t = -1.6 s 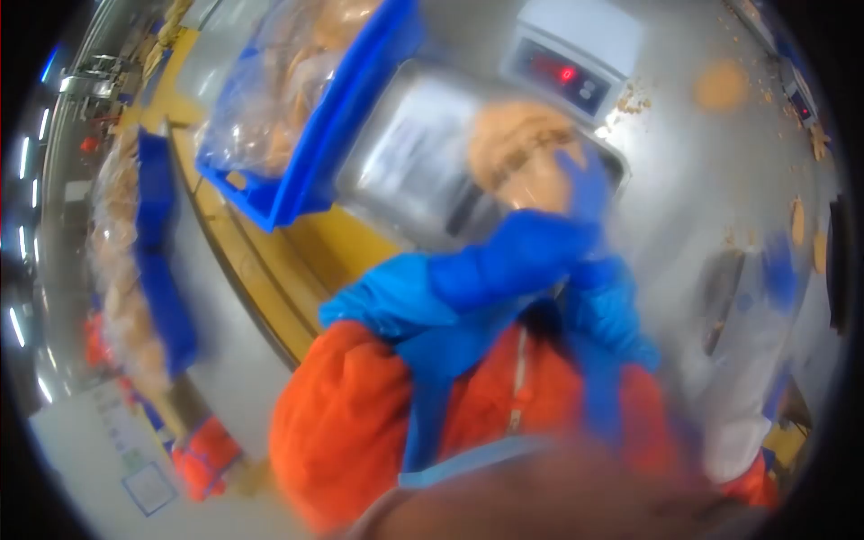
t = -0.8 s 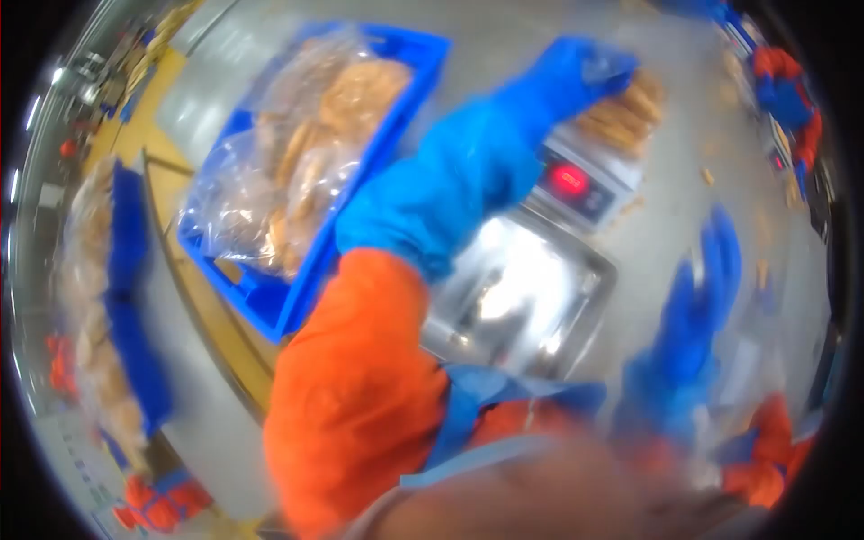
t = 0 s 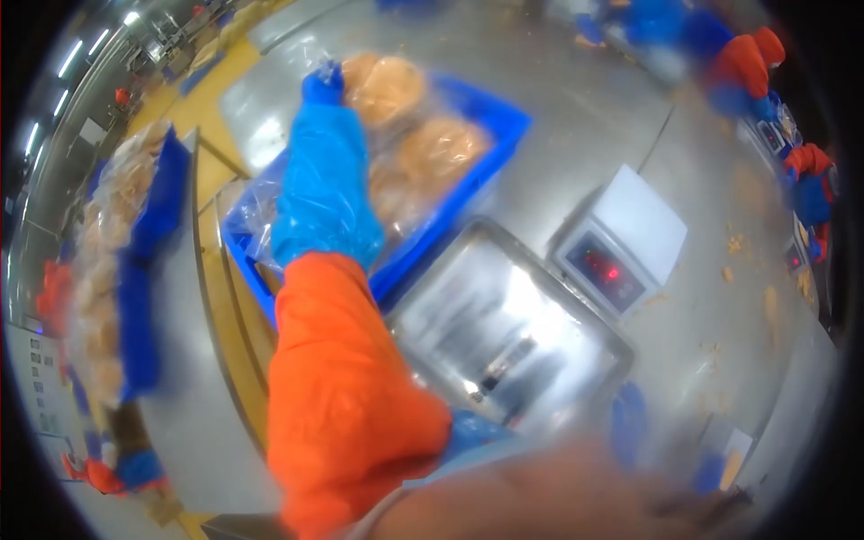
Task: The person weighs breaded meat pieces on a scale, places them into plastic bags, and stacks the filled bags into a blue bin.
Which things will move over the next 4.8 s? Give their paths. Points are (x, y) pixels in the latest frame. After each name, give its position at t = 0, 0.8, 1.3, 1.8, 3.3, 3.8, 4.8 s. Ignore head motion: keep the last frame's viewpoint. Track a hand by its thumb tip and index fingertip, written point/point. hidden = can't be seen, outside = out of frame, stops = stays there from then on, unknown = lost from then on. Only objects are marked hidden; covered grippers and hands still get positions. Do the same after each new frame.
clear printed bag of breaded meat: (382, 88) (360, 106) stops
stack of breaded meat pieces: hidden hidden hidden hidden (684, 487) (668, 454) (657, 463)
left hand: (346, 66)/(333, 62) (600, 439)/(616, 424) (581, 443)/(597, 433) (581, 439)/(596, 431) (642, 509)/(657, 486) (655, 439)/(661, 410) (660, 441)/(656, 436)
right hand: (618, 404)/(625, 390) (717, 428)/(700, 418) (620, 472)/(633, 464) (628, 455)/(638, 448) (625, 496)/(630, 478) (653, 476)/(668, 468) (647, 473)/(653, 458)

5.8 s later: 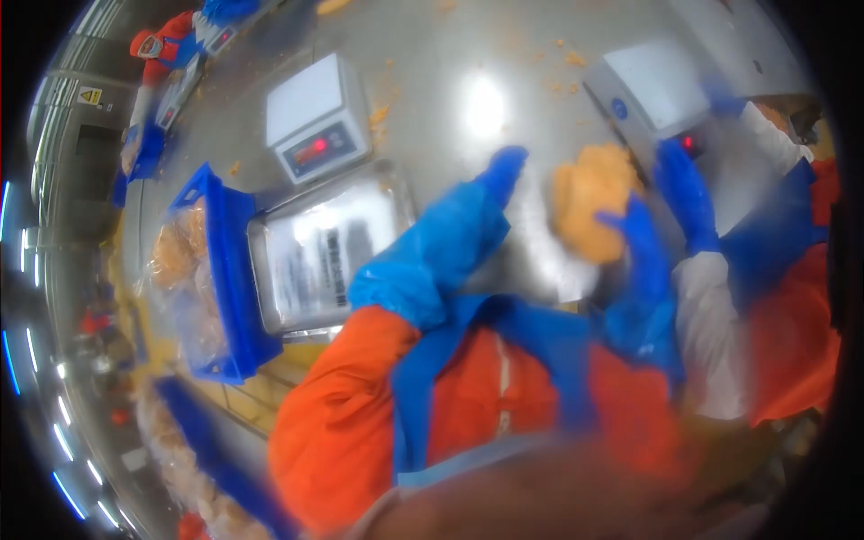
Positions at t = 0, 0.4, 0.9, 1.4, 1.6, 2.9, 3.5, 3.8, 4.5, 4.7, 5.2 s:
clear printed plastic bag: (328, 256) (328, 256) (328, 256) (319, 265) (326, 265) (294, 270) (309, 253) (323, 262) (287, 278) (281, 266) (288, 254)
stack of breaded meat pieces: (594, 202) (569, 193) (472, 243) (476, 239) (396, 257) (323, 256) (323, 256) (323, 256) (301, 263) (297, 251) hidden
breaded meat piece: hidden hidden hidden hidden hidden (431, 169) (490, 165) (409, 289) (280, 294) (277, 278) hidden
left hand: (524, 169)/(527, 157) (462, 246)/(471, 234) (373, 264)/(364, 241) (356, 245)/(344, 231) (368, 255)/(370, 250) (394, 258)/(394, 237) (320, 277)/(307, 260) (376, 291)/(355, 281) (320, 310)/(313, 294) (305, 301)/(299, 285) (354, 252)/(365, 247)
right hand: (594, 213)/(602, 182) (574, 197)/(585, 177) (486, 263)/(473, 228) (476, 255)/(474, 216) (392, 270)/(395, 235) (468, 240)/(474, 224) (530, 170)/(534, 134) (482, 257)/(473, 228) (344, 255)/(351, 244) (346, 242)/(351, 236) (329, 223)/(338, 218)

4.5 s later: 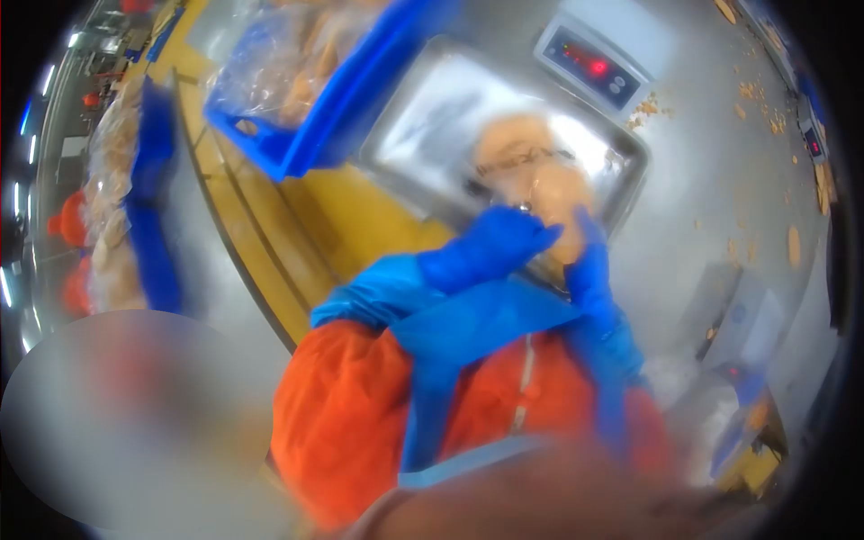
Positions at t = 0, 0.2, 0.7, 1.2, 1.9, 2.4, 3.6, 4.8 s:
clear printed plastic bag: (520, 162) (531, 150) (526, 144) (635, 1) outside outside outside outside
breaded meat piece: (560, 209) (566, 183) hidden hidden hidden hidden hidden hidden
left hand: (541, 245)/(562, 232) (543, 224)/(565, 211) (606, 227)/(613, 234) (651, 38)/(658, 21) outside outside outside (600, 244)/(618, 214)
right hand: (587, 210)/(581, 196) (594, 200)/(582, 187) (593, 163)/(585, 156) (681, 69)/(670, 61) outside outside (644, 251)/(645, 242) (693, 351)/(697, 342)

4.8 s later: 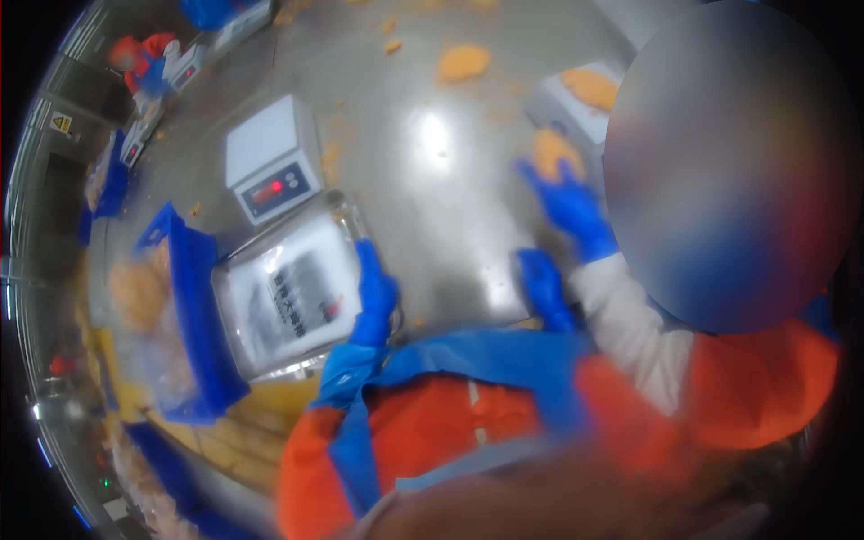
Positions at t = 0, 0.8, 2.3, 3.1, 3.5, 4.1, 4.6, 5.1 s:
stack of breaded meat pieces: hidden (399, 225) (530, 201) (475, 224) (445, 236) (432, 253) (343, 276) (307, 277)
left hand: (384, 272)/(365, 244) (455, 243)/(447, 207) (460, 195)/(459, 184) (400, 286)/(373, 264) (392, 284)/(371, 262) (329, 289)/(309, 269) (330, 298)/(329, 290) (299, 312)/(293, 298)
right hand: (524, 223)/(525, 212) (510, 242)/(507, 236) (533, 212)/(540, 193) (451, 215)/(454, 194) (451, 255)/(442, 214) (446, 270)/(432, 234) (335, 291)/(332, 255) (305, 288)/(299, 266)

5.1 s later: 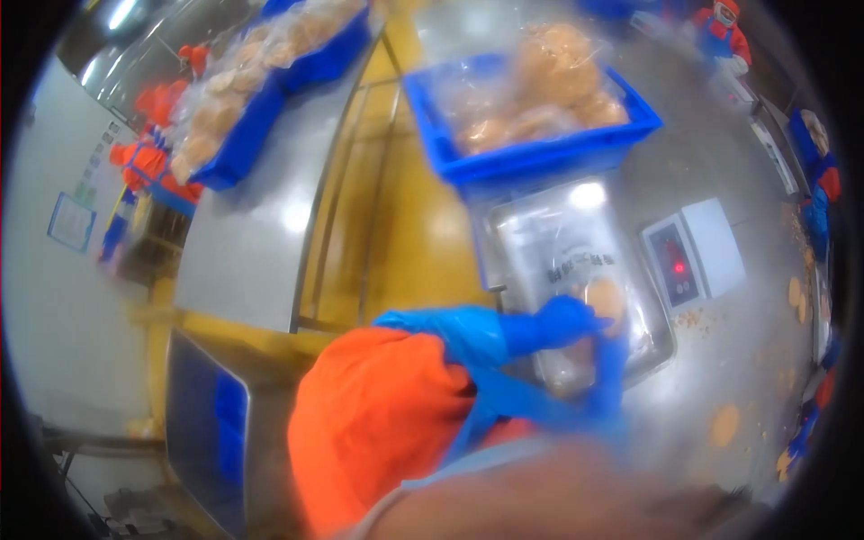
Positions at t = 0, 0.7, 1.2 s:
stack of breaded meat pieces: (601, 308) (586, 262) (600, 265)
breaded meat piece: (725, 425) (725, 425) (714, 379)
left hand: (590, 330)/(604, 324) (596, 327)/(607, 320) (573, 342)/(592, 334)
right hand: (605, 327)/(621, 314) (611, 348)/(600, 338) (714, 374)/(729, 374)

